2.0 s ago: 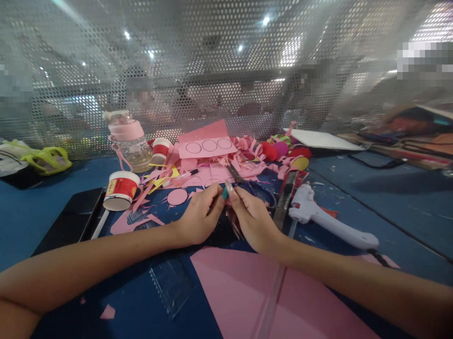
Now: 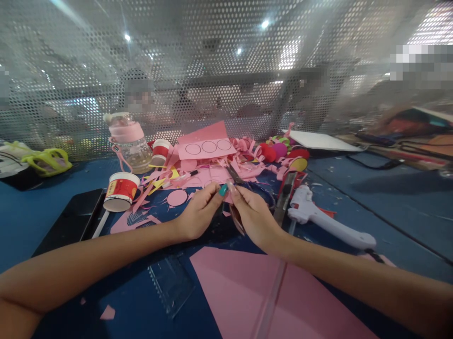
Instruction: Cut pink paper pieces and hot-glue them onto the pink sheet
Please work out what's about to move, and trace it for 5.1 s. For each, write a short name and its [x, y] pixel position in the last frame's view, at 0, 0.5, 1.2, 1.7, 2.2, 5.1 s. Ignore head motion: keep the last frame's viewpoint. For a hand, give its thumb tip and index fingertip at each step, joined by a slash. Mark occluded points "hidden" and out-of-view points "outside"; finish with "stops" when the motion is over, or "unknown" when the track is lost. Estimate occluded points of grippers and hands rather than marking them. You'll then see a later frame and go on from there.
small pink paper piece: [228, 198] [228, 197] [214, 184] [209, 180] [210, 183] [219, 175]
blue-handled scissors: [244, 186] [242, 185] [241, 185] [253, 186] [259, 184] [275, 220]
left hand: [226, 190]/[221, 203] [231, 199]/[237, 190] [223, 184]/[220, 177] [218, 179]/[216, 173] [220, 183]/[208, 176] [221, 187]/[231, 159]
right hand: [227, 185]/[232, 205] [223, 201]/[240, 210] [236, 197]/[247, 184] [236, 182]/[247, 188] [262, 186]/[275, 198] [248, 220]/[269, 226]

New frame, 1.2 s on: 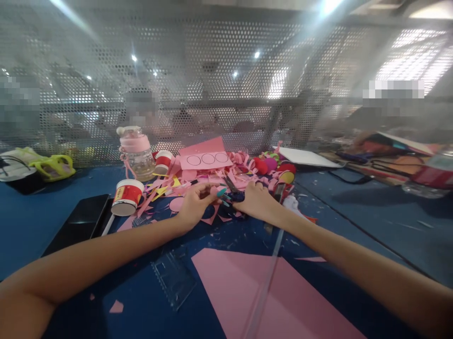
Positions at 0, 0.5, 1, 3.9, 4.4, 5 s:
small pink paper piece: [214, 191] [210, 188] [210, 190] [220, 183] stops
blue-handled scissors: [236, 193] [247, 194] [251, 192] [262, 216] stops
left hand: [222, 191]/[219, 186] [218, 187]/[216, 182] [219, 190]/[209, 184] [222, 192]/[229, 171] stops
right hand: [232, 204]/[241, 193] [233, 190]/[242, 195] [254, 193]/[264, 203] [243, 217]/[259, 224] [245, 216]/[256, 225] [244, 218]/[253, 227]

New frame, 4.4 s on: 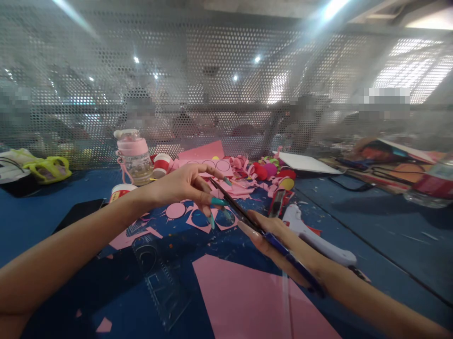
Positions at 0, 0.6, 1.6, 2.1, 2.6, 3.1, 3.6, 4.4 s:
small pink paper piece: [217, 192] [215, 194] [216, 194] [213, 185] [223, 210] [216, 196] [214, 206] [212, 205]
blue-handled scissors: [262, 232] [260, 233] [260, 231] [247, 223] [246, 210] [245, 213] stops
left hand: [220, 203]/[227, 178] [217, 205]/[226, 180] [218, 204]/[224, 192] [219, 191]/[216, 163] [225, 213]/[225, 205] [214, 199]/[220, 195] [209, 197]/[212, 202] [214, 196]/[212, 209]
right hand: [243, 231]/[254, 239] [241, 232]/[251, 240] [240, 229]/[258, 238] [243, 224]/[253, 216] [246, 224]/[248, 213] [218, 193]/[219, 207] [212, 196]/[218, 210] [210, 198]/[218, 212]

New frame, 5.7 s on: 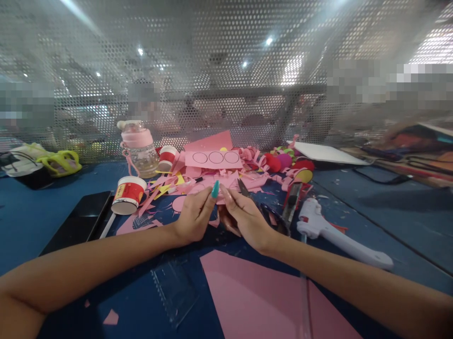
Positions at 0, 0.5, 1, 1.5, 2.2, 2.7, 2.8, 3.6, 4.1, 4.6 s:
small pink paper piece: [220, 200] [220, 200] [220, 203] [224, 205] [223, 206] [223, 207] [223, 207] [224, 210] [223, 211] [222, 207]
left hand: [216, 194]/[218, 205] [214, 197]/[222, 200] [214, 197]/[221, 203] [218, 199]/[222, 207] [217, 200]/[225, 204] [218, 201]/[223, 207] [218, 201]/[223, 207] [218, 203]/[226, 209] [219, 205]/[225, 211] [212, 199]/[220, 210]
right hand: [223, 191]/[224, 207] [222, 192]/[228, 207] [225, 196]/[229, 212] [229, 195]/[227, 212] [226, 198]/[231, 214] [226, 197]/[232, 214] [226, 198]/[233, 215] [227, 201]/[235, 220] [227, 201]/[236, 220] [222, 199]/[231, 216]

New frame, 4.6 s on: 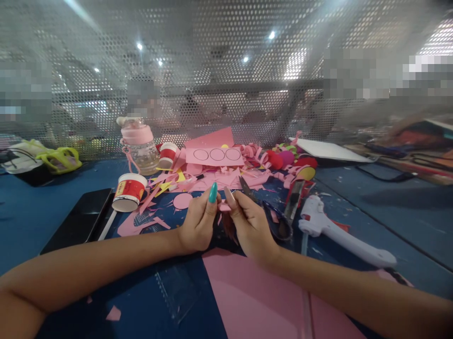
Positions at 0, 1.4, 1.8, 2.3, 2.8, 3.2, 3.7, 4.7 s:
left hand: [215, 198]/[222, 209] [224, 194]/[229, 201] [222, 192]/[226, 199] [223, 194]/[225, 203] [222, 196]/[227, 204] [221, 196]/[224, 204] [220, 195]/[219, 206] [221, 198]/[225, 194]
right hand: [224, 198]/[233, 215] [230, 193]/[224, 207] [228, 195]/[233, 212] [228, 195]/[230, 210] [226, 198]/[229, 211] [228, 196]/[229, 210] [230, 196]/[235, 217] [231, 196]/[234, 215]

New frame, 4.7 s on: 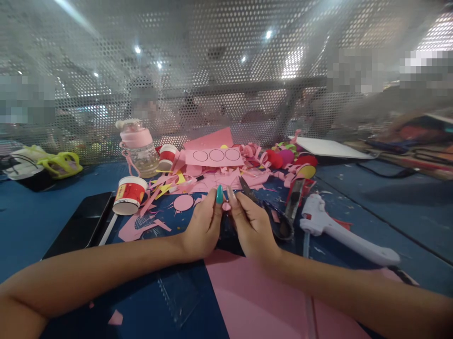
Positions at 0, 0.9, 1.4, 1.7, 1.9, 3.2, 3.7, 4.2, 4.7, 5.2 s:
small pink paper piece: [226, 206] [227, 205] [226, 207] [224, 208] [226, 208] [229, 217] [222, 226] [209, 259] stops
left hand: [221, 199]/[225, 194] [221, 207]/[223, 209] [225, 211]/[222, 210] [229, 220]/[220, 214] [225, 212]/[223, 214] [226, 210]/[230, 217] [208, 173]/[201, 184] [168, 196]/[160, 197] [207, 188]/[220, 180] [203, 196]/[217, 189]
right hand: [230, 197]/[234, 216] [232, 196]/[230, 215] [230, 198]/[231, 214] [228, 200]/[232, 217] [230, 201]/[234, 219] [232, 207]/[234, 226] [223, 221]/[231, 242] [208, 266]/[234, 275] [209, 270]/[235, 277] [209, 269]/[231, 276]

